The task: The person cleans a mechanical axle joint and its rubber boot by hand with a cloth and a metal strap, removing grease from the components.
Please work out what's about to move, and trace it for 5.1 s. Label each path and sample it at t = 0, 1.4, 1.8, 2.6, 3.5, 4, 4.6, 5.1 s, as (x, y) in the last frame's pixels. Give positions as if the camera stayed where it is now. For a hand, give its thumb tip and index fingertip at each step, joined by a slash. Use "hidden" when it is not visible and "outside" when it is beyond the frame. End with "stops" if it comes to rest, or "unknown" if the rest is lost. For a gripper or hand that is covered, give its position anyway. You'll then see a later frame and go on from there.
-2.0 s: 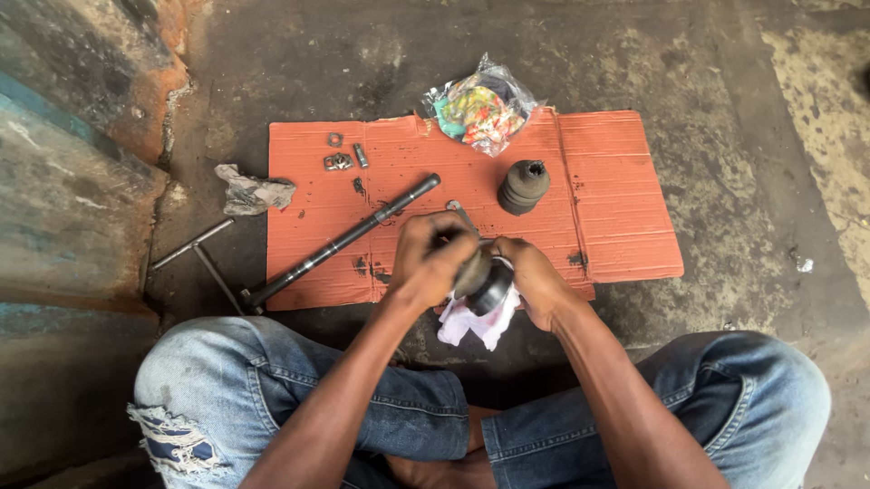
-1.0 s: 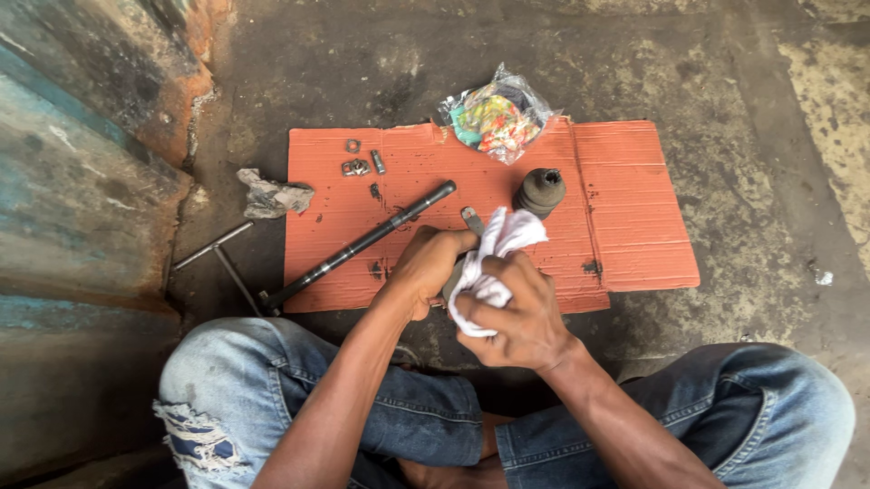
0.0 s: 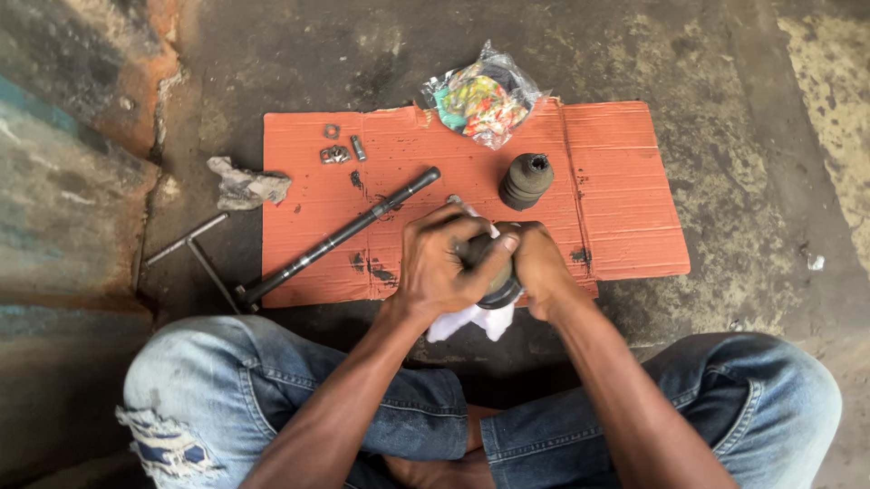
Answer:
axle joint with rubber boot: (489, 269) (432, 240) (448, 248) (445, 256) (435, 259) (437, 249) (469, 274) (431, 235)
white cloth: (473, 319) (474, 276) (470, 277) (483, 274) (496, 281) (465, 273) (498, 319) (481, 277)
left hand: (504, 243)/(486, 238) (433, 215)/(431, 212) (441, 216)/(439, 216) (429, 222)/(437, 222) (408, 219)/(430, 222) (431, 220)/(435, 221) (461, 242)/(470, 240) (407, 214)/(426, 212)
right hand: (511, 231)/(484, 237) (480, 251)/(460, 219) (473, 237)/(466, 227) (498, 240)/(475, 233) (506, 233)/(483, 225) (458, 260)/(463, 239) (483, 257)/(471, 258) (491, 232)/(478, 201)

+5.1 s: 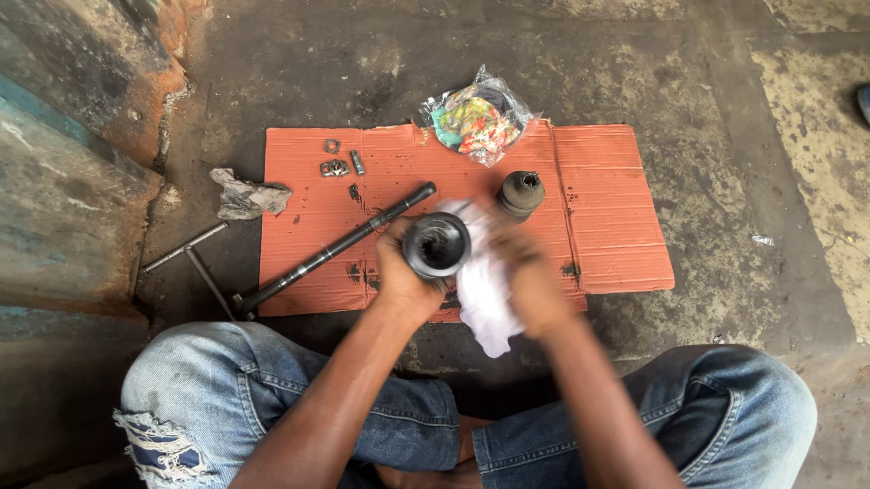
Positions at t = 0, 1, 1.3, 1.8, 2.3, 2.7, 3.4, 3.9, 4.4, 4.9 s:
axle joint with rubber boot: (436, 244) (512, 203) (568, 189) (516, 198) (415, 219) (396, 215) (387, 196) (385, 200) (411, 213) (360, 194)
white cloth: (484, 288) (495, 290) (523, 298) (485, 319) (614, 319) (620, 313) (620, 313) (633, 308) (557, 299) (553, 306)
flat metal strap: (462, 221) (462, 221) (462, 221) (462, 221) (462, 221) (460, 247) (418, 251) (414, 253) (427, 251) (396, 245)
left hand: (414, 223)/(433, 223) (469, 231)/(440, 193) (496, 282)/(504, 260) (461, 227)/(478, 226) (445, 235)/(445, 225) (430, 226)/(423, 216) (427, 216)/(413, 189) (429, 214)/(416, 194) (455, 221)/(433, 205) (403, 203)/(378, 174)
right hand: (494, 244)/(482, 213) (545, 238)/(523, 236) (501, 247)/(549, 224) (510, 238)/(522, 224) (565, 283)/(577, 262) (484, 278)/(492, 262) (482, 285)/(471, 275) (564, 293)/(569, 285) (469, 269)/(473, 246) (588, 277)/(562, 260)

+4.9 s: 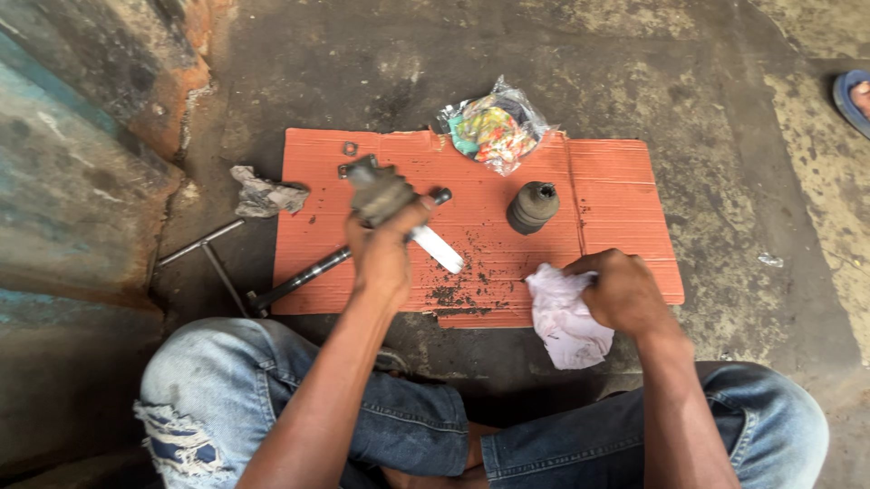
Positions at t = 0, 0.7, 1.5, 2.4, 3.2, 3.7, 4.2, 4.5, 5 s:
axle joint with rubber boot: (382, 197) (462, 239) (464, 251) (476, 251) (476, 251) (473, 252) (471, 250) (475, 253) (469, 247)
white cloth: (567, 315) (535, 317) stops
flat metal strap: (434, 246) (506, 303) (604, 229) (593, 229) (590, 211) (587, 210) (574, 215) (581, 215) (583, 214)
left hand: (424, 209)/(400, 179) (493, 273)/(486, 245) (459, 259)/(489, 251) (491, 269)/(511, 257) (497, 290)/(486, 247) (499, 293)/(488, 248) (501, 285)/(480, 239) stops
right hand: (598, 290)/(572, 272) (506, 307)/(501, 286) (538, 229)/(530, 233) (527, 240)/(529, 239) (526, 235)/(519, 241) (520, 240)/(510, 244) (506, 242)/(500, 247) (516, 241)/(509, 245) (509, 240)/(505, 251)

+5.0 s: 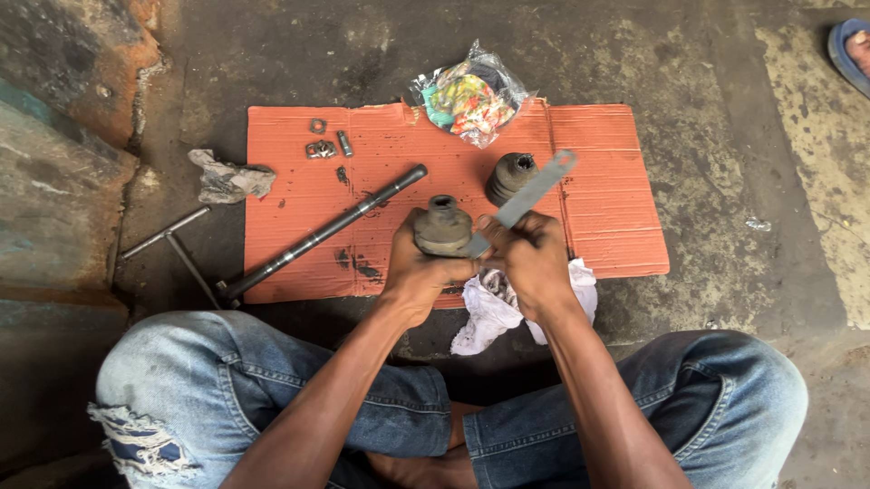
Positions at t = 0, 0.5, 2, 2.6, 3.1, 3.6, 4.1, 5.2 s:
axle joint with rubber boot: (443, 228) (445, 230) (456, 240) (456, 246) (448, 243) (449, 242) (449, 245) (468, 262)
flat metal strap: (525, 200) (524, 197) (536, 199) (539, 189) (534, 196) (538, 202) (535, 204) (554, 192)
left hand: (478, 268)/(457, 224) (476, 270)/(457, 225) (488, 282)/(484, 253) (473, 285)/(474, 235) (473, 288)/(465, 232) (473, 282)/(466, 230) (474, 292)/(471, 239) (458, 278)/(470, 234)
right hand: (483, 220)/(480, 231) (486, 223)/(481, 228) (493, 224)/(490, 234) (499, 215)/(491, 220) (494, 217)/(488, 227) (491, 223)/(482, 231) (489, 221)/(485, 227) (509, 211)/(506, 225)

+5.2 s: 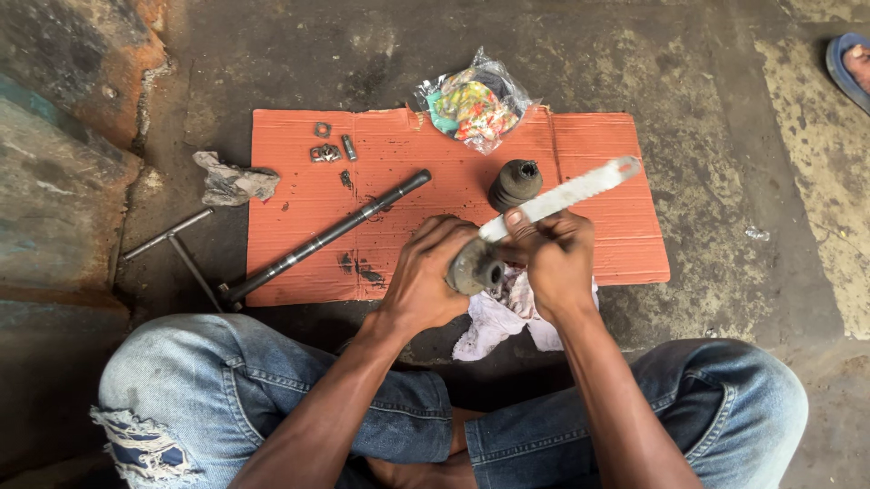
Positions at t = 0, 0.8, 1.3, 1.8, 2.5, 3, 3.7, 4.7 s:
axle joint with rubber boot: (473, 266) (475, 268) (478, 269) (468, 267) (476, 280) (473, 278) (454, 259) (443, 233)
flat metal strap: (559, 198) (561, 202) (555, 201) (519, 200) (511, 206) (511, 214) (491, 232) (523, 200)
left hand: (463, 282)/(475, 238) (468, 281)/(477, 239) (460, 284)/(476, 235) (459, 285)/(468, 245) (459, 299)/(472, 280) (452, 299)/(461, 291) (440, 302)/(460, 272) (474, 254)/(438, 216)
right hand: (514, 216)/(511, 230) (505, 220)/(511, 236) (501, 225)/(495, 233) (473, 240)/(473, 241) (476, 253)/(474, 254) (472, 252)/(471, 251) (473, 262)/(469, 255) (474, 223)/(477, 237)

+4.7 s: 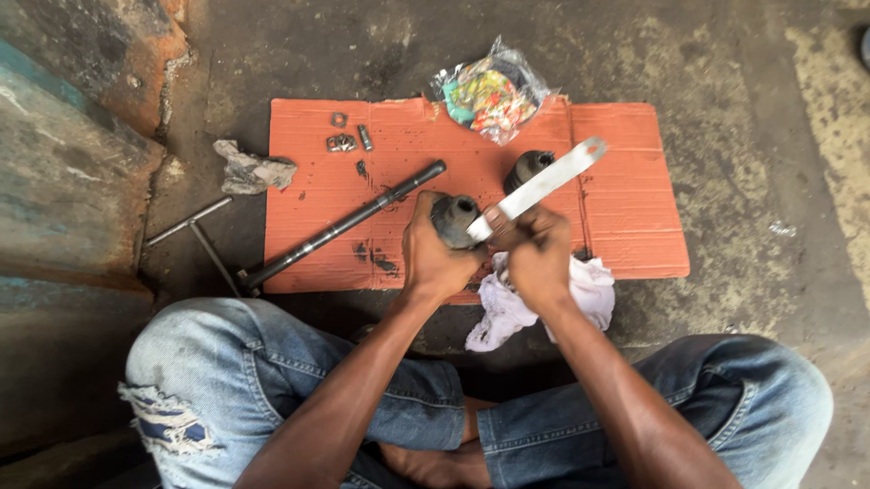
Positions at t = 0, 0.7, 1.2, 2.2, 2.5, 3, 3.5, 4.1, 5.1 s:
axle joint with rubber boot: (457, 221) (460, 221) (457, 221) (477, 237) (476, 239) (487, 242) (475, 243) (474, 247) (476, 251)
flat metal strap: (537, 189) (549, 192) (544, 195) (566, 186) (564, 187) (563, 194) (539, 192) (562, 195) (543, 192)
left hand: (487, 242)/(451, 204) (489, 244)/(458, 207) (488, 247)/(457, 208) (507, 274)/(487, 233) (506, 280)/(492, 243) (507, 283)/(502, 259) (487, 289)/(471, 270) (482, 289)/(472, 280) (464, 279)/(451, 252)
right hand: (487, 211)/(490, 225) (498, 213)/(497, 224) (496, 217)/(494, 224) (507, 203)/(506, 208) (504, 205)/(506, 204) (510, 204)/(508, 204) (505, 217)/(510, 215) stops

